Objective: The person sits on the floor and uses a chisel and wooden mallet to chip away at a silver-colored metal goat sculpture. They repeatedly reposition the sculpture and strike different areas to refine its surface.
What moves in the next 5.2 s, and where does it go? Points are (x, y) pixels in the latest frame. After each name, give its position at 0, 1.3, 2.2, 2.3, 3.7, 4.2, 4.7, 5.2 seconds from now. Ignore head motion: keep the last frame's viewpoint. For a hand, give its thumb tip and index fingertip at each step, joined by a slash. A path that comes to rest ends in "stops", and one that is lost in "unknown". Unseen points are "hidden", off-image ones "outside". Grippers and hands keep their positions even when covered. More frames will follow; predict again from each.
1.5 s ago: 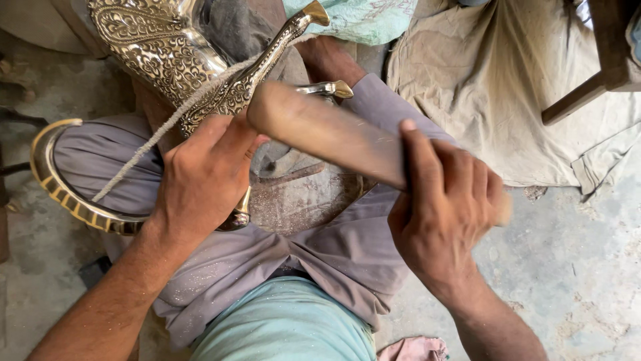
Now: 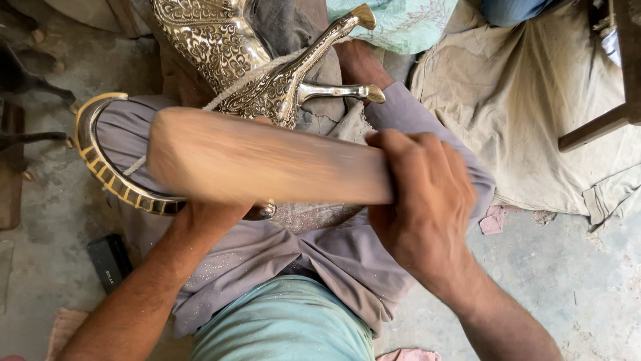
wooden mallet: (316, 168) (305, 169) (352, 131) (353, 133) (405, 121) (378, 133) (409, 96) (383, 117)
left hand: (258, 151)/(262, 151) (251, 160)/(253, 147) (277, 150)/(268, 127) (278, 155)/(271, 131) (270, 154)/(265, 127) (270, 153)/(264, 131) (259, 147)/(265, 127) (263, 144)/(257, 129)
right hand: (388, 173)/(377, 133) (373, 196)/(370, 148) (385, 170)/(391, 124) (396, 157)/(396, 120) (396, 163)/(399, 125) (409, 156)/(405, 112) (404, 145)/(402, 105) (410, 142)/(407, 102)

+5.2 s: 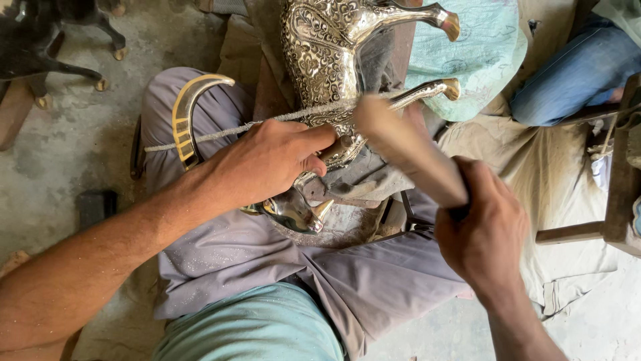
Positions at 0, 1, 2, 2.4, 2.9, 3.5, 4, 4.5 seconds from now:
wooden mallet: (431, 172) (456, 165) (410, 172) (418, 175) (441, 193) (494, 297) (477, 327) (412, 254)
small metal chisel: (339, 145) (328, 148) (317, 146) (320, 150) (332, 161) (107, 136) (223, 178) hidden
engraved silver metal goat sculpture: (329, 105) (329, 105) (329, 105) (329, 105) (329, 105) (329, 105) (329, 105) (347, 120)
left hand: (326, 162)/(326, 146) (317, 166)/(322, 143) (302, 162)/(302, 152) (301, 166)/(308, 149) (297, 165)/(324, 149) (167, 153)/(143, 135) (238, 179)/(241, 173) (274, 213)/(277, 195)
right hand: (448, 202)/(457, 168) (439, 202)/(451, 170) (429, 199)/(435, 167) (433, 203)/(443, 172) (433, 210)/(449, 183) (452, 291)/(470, 291) (436, 315)/(439, 315) (379, 251)/(381, 248)

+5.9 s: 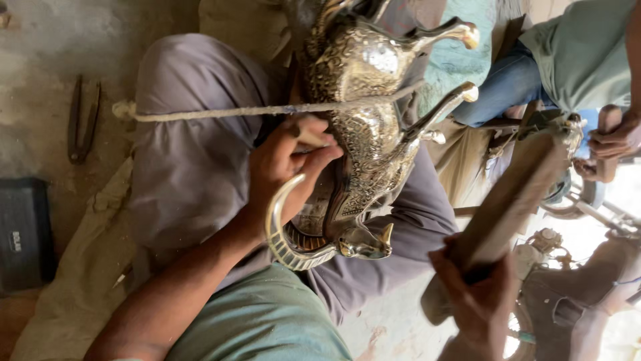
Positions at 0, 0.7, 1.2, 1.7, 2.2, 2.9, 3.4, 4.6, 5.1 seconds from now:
wooden mallet: (496, 226) (442, 131) (490, 144) (501, 148) (501, 149) (510, 142) (522, 147) (611, 124) (587, 116)
small metal chisel: (312, 138) hidden hidden (350, 134) (360, 135) (365, 128) (370, 132) (378, 130) (384, 132)
left hand: (335, 152)/(323, 133) (350, 143)/(338, 132) (354, 144)/(344, 134) (358, 150)/(350, 132) (363, 146)/(365, 127) (368, 155)/(364, 126) (370, 157)/(370, 124) (376, 151)/(382, 120) (383, 153)/(393, 117)
right hand: (436, 254)/(461, 239) (509, 126)/(496, 101) (510, 128)/(521, 116) (504, 129)/(523, 123) (528, 137)/(535, 122) (528, 136)/(538, 120) (540, 149)/(550, 128) (547, 157)/(574, 127) (549, 151)/(548, 132)

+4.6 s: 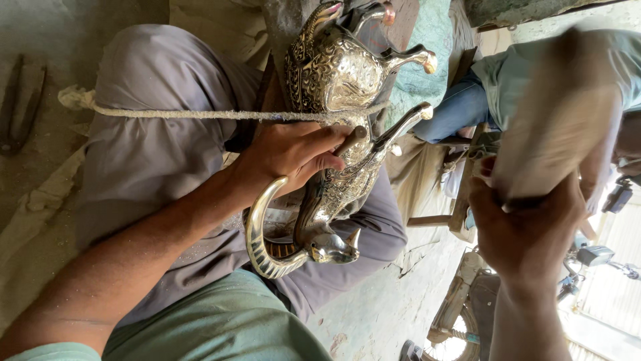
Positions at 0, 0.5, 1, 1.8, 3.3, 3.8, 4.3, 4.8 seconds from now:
wooden mallet: (541, 150) (523, 142) (481, 161) (475, 165) (523, 158) (526, 165) (454, 190) (474, 184)
small metal chisel: (350, 141) (355, 144) (353, 142) (347, 147) (347, 156) (346, 165) (339, 169) (339, 168)
left hand: (347, 161)/(353, 133) (352, 164)/(364, 131) (349, 164)/(354, 135) (347, 168)/(355, 136) (347, 171)/(361, 148) (342, 174)/(360, 153) (345, 178)/(357, 159) (340, 181)/(352, 161)
right hand: (492, 175)/(514, 151) (494, 170)/(493, 154) (501, 156)/(497, 150) (493, 162)/(497, 153) (480, 178)/(488, 169) (499, 173)/(494, 177) (479, 183)/(482, 174) (485, 191)/(485, 182)

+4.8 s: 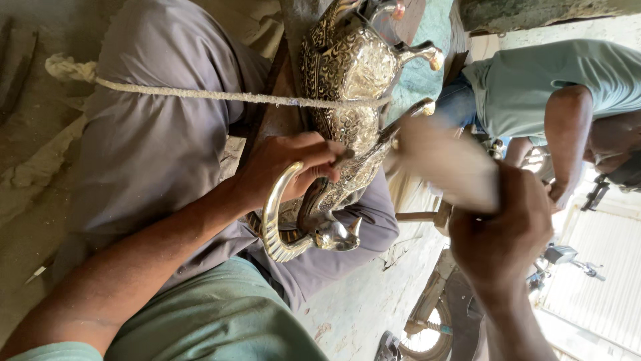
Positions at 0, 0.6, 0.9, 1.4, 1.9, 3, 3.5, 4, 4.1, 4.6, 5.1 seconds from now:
wooden mallet: (471, 178) (471, 192) (485, 193) (445, 219) (421, 238) (414, 239) (413, 247) (422, 243) (439, 240) (428, 230) (436, 230)
small metal chisel: (342, 157) (340, 172) (334, 159) (340, 199) (324, 209) (325, 206) (324, 208) (323, 207) (326, 203) (331, 199) (329, 199)
left hand: (342, 170)/(356, 151) (338, 181)/(354, 164) (336, 179)/(336, 158) (329, 220)/(342, 192) (323, 225)/(324, 202) (319, 225)/(333, 202) (319, 225)/(335, 209) (321, 222)/(337, 204) (323, 218)/(336, 199) (322, 213)/(342, 196) (319, 209)/(341, 194)
right hand: (481, 185)/(482, 177) (467, 189)/(477, 189) (485, 199)/(504, 190) (443, 231)/(458, 208) (423, 234)/(431, 222) (425, 248)/(428, 227) (424, 250)/(424, 228) (427, 235)/(434, 222) (429, 237)/(441, 222) (433, 228)/(438, 218) (434, 224)/(442, 214)

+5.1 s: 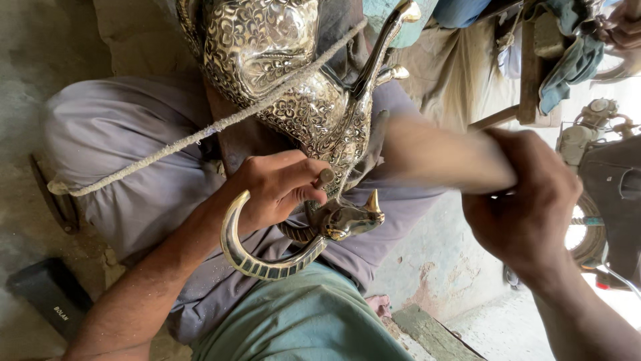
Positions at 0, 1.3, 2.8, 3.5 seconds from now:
wooden mallet: (471, 162) (483, 134) (478, 139) (470, 149)
small metal chisel: (322, 179) (334, 160) (321, 156) (316, 159)
left hand: (321, 192)/(329, 171) (329, 179)/(338, 153) (319, 169)/(324, 145) (320, 170)/(318, 149)
right hand: (467, 155)/(472, 138) (475, 134)/(487, 115) (478, 133)/(485, 114) (473, 138)/(476, 122)

